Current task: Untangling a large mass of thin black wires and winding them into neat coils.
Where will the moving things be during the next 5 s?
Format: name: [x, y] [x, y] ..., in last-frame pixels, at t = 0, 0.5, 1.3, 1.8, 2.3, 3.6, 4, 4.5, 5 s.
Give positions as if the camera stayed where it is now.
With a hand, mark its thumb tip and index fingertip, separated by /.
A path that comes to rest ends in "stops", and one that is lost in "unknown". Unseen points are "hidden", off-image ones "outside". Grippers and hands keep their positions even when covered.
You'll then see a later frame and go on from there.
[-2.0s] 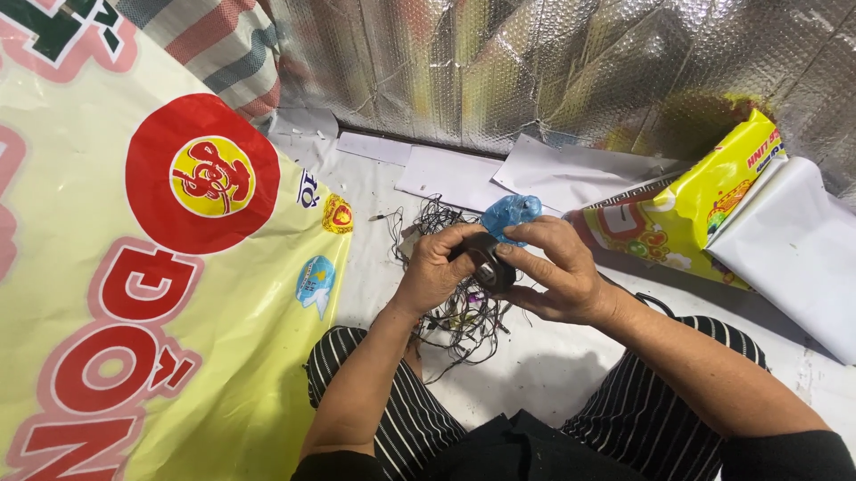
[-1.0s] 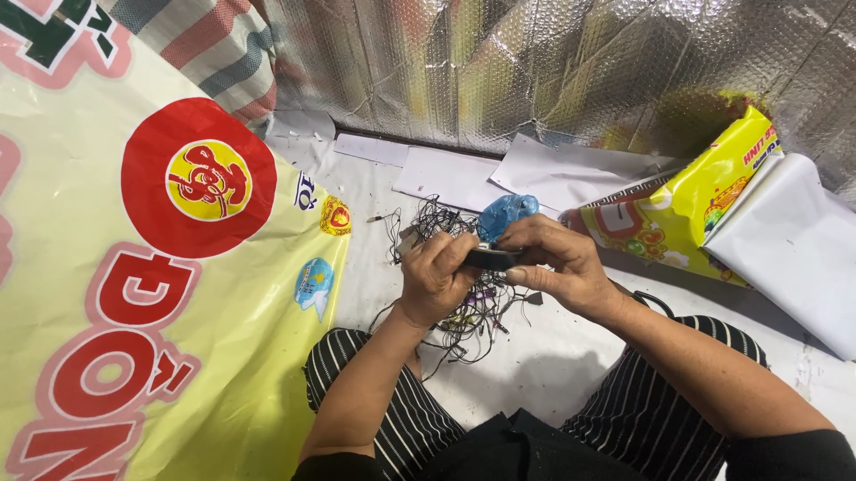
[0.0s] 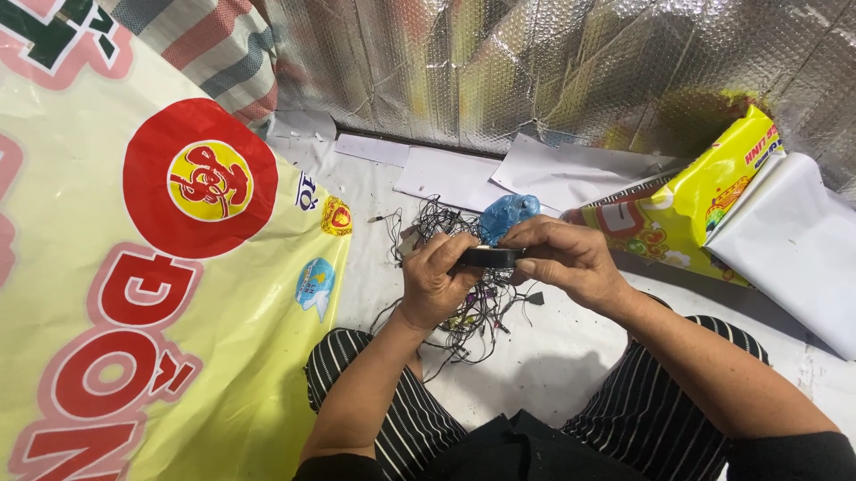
roll of black electrical tape: [487, 258] [487, 252] [499, 262] [502, 259] [501, 264] stops
left hand: [490, 264]/[481, 243] [487, 257]/[482, 244] [497, 261]/[494, 252] [500, 259]/[498, 249] [503, 262]/[499, 255] [489, 255]/[496, 254] [487, 255]/[493, 254] [487, 254]/[492, 252] [491, 259]/[495, 261]

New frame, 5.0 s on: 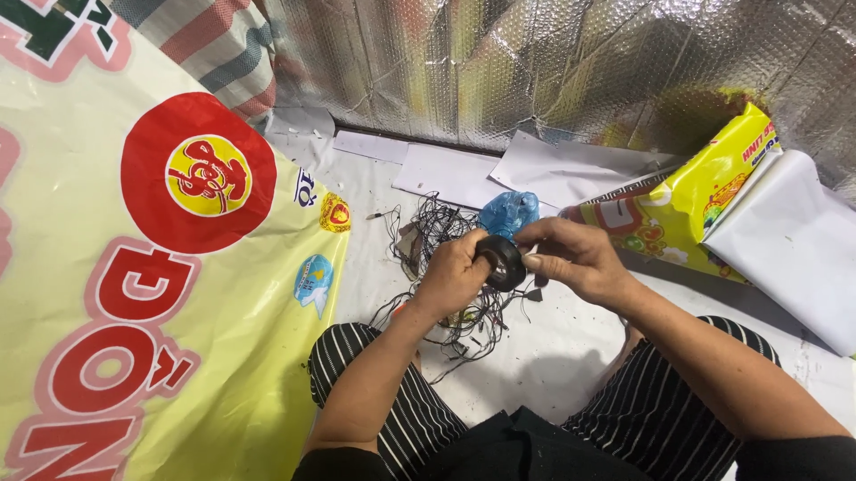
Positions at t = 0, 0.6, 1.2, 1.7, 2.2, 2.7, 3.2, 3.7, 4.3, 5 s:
roll of black electrical tape: [499, 263] [498, 280] [500, 295] [500, 302] [498, 299] [494, 291] [495, 292] [493, 292] [496, 337] [497, 358]
left hand: [492, 257]/[496, 258] [490, 275]/[488, 280] [487, 288]/[502, 281] [488, 299]/[511, 285] [485, 294]/[505, 282] [482, 287]/[497, 271] [486, 286]/[496, 282] [483, 283]/[487, 283] [487, 330]/[478, 324] [488, 343]/[492, 340]
right hand: [525, 262]/[516, 244] [526, 272]/[522, 271] [529, 275]/[533, 276] [529, 271]/[524, 273] [518, 306]/[503, 262] [515, 300]/[513, 278] [513, 278]/[503, 270] [511, 286]/[515, 277] [520, 307]/[525, 310] [528, 282]/[531, 291]

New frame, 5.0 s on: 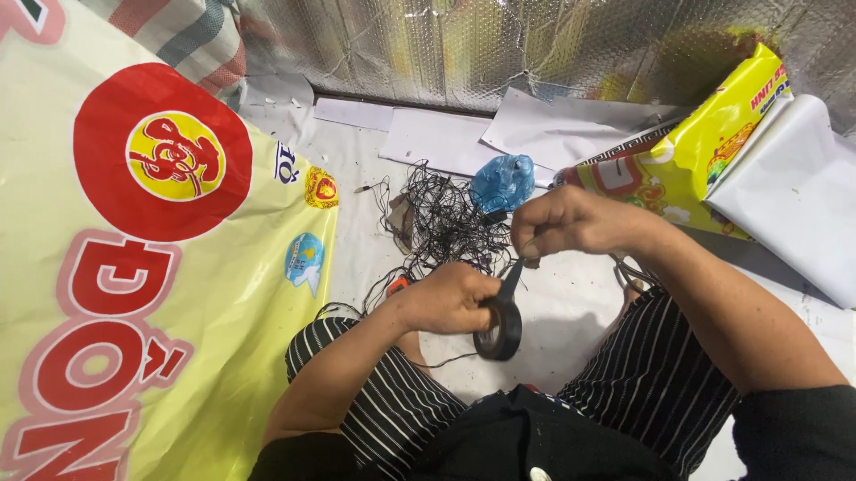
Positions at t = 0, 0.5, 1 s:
roll of black electrical tape: [496, 329] [496, 290] [486, 291]
left hand: [486, 314]/[491, 310] [487, 283]/[504, 245] [483, 283]/[504, 256]
right hand: [525, 249]/[529, 258] [555, 237]/[554, 248] [554, 223]/[550, 229]

